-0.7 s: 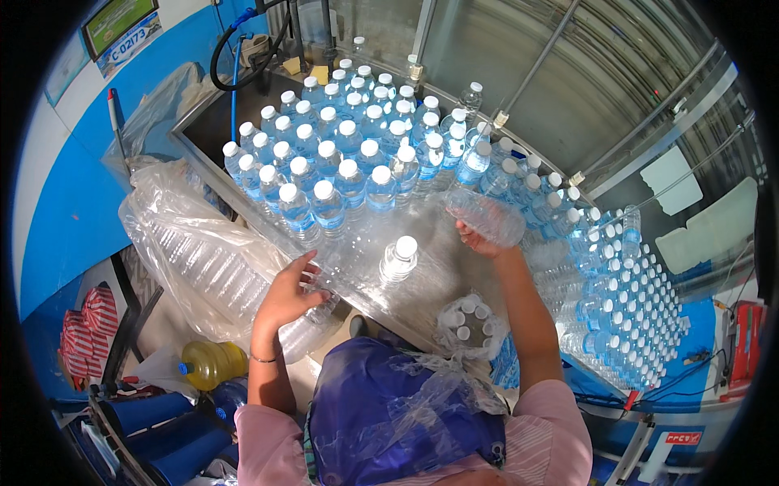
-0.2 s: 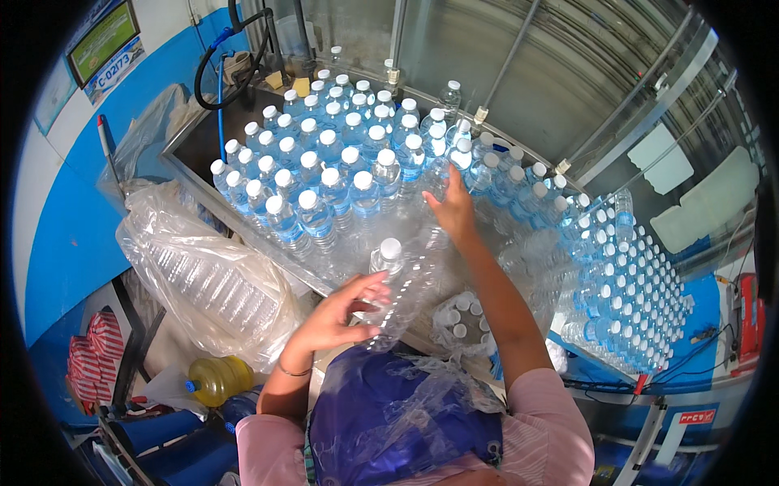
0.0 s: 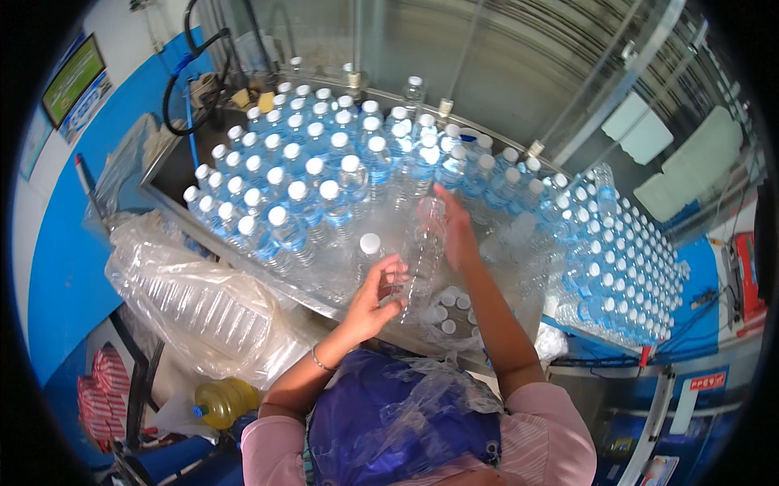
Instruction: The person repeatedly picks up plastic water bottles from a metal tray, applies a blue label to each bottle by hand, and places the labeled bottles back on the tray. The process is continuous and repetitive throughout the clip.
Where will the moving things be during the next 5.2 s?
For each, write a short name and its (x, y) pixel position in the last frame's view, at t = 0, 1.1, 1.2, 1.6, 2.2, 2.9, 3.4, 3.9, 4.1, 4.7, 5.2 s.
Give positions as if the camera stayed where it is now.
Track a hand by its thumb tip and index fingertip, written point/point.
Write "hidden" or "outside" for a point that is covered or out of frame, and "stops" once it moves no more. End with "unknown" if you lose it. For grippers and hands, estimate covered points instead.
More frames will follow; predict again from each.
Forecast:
clear bottle with white cap, unlabeled: (369, 255) (322, 235) (317, 239) (332, 251) stops
empty clear plastic bottle: (421, 253) (493, 269) (490, 266) (515, 274) (516, 252) (507, 243) (511, 238) (529, 269) (530, 276) (508, 253) (509, 240)
clear plastic water bottle: hidden (514, 234) (514, 234) (514, 234) (470, 228) (430, 215) stops
white bottle cap: hidden hidden hidden hidden hidden (447, 299) (449, 293) (489, 263) (501, 254) (475, 227) (436, 191)
left hand: (403, 303)/(398, 255) (334, 239)/(305, 218) (333, 241)/(303, 223) (407, 248)/(392, 218) (462, 251)/(454, 213) (428, 281)/(423, 268) (452, 292)/(452, 287) (489, 255)/(491, 259) (500, 246)/(502, 253) (475, 244)/(487, 231) (440, 210)/(447, 187)
right hand: (433, 225)/(442, 190) (480, 292)/(504, 255) (475, 289)/(501, 251) (502, 283)/(534, 260) (502, 261)/(532, 242) (516, 231)/(539, 215) (518, 231)/(541, 213) (525, 251)/(503, 249) (534, 262)/(513, 259) (508, 242)/(532, 222) (508, 237)/(536, 222)

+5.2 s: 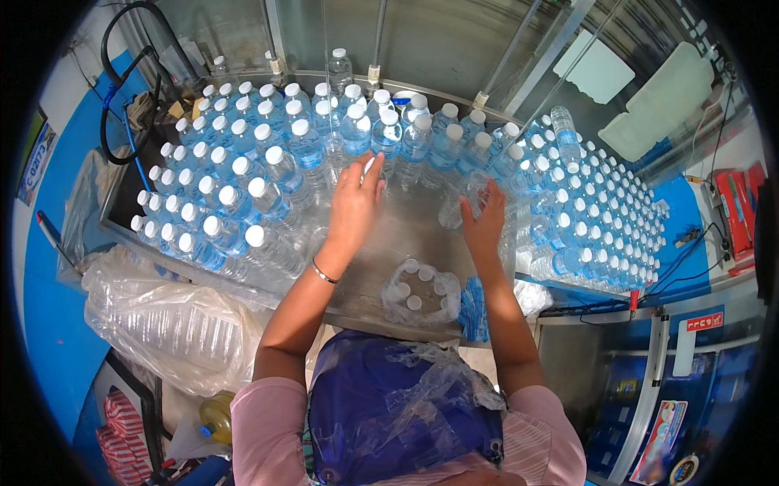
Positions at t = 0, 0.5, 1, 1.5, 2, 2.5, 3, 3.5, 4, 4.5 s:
clear plastic water bottle: (371, 185) (389, 193) (409, 207) (409, 207) (415, 205) (412, 209) (415, 225) (411, 257) (398, 272) (414, 246)
white bottle cap: (370, 164) (393, 180) (417, 196) (417, 196) (421, 196) (422, 198) (430, 193) (440, 185) (438, 204) (440, 212)
blue label sleeve: hidden hidden (481, 292) (436, 248) (419, 203) (411, 210) (415, 230) (421, 241) (410, 260) (412, 249)
left hand: (379, 183)/(381, 158) (397, 194)/(402, 173) (421, 246)/(419, 218) (420, 256)/(408, 230) (422, 222)/(404, 173) (418, 229)/(397, 180) (426, 256)/(411, 209) (408, 266)/(434, 243) (403, 292)/(423, 264) (406, 281)/(393, 235)
right hand: (462, 199)/(490, 178) (485, 275)/(495, 260) (488, 295)/(490, 290) (443, 246)/(445, 237) (422, 196)/(421, 179) (412, 210)/(410, 184) (424, 196)/(420, 181) (447, 187)/(431, 173) (446, 200)/(436, 196) (438, 200)/(441, 210)

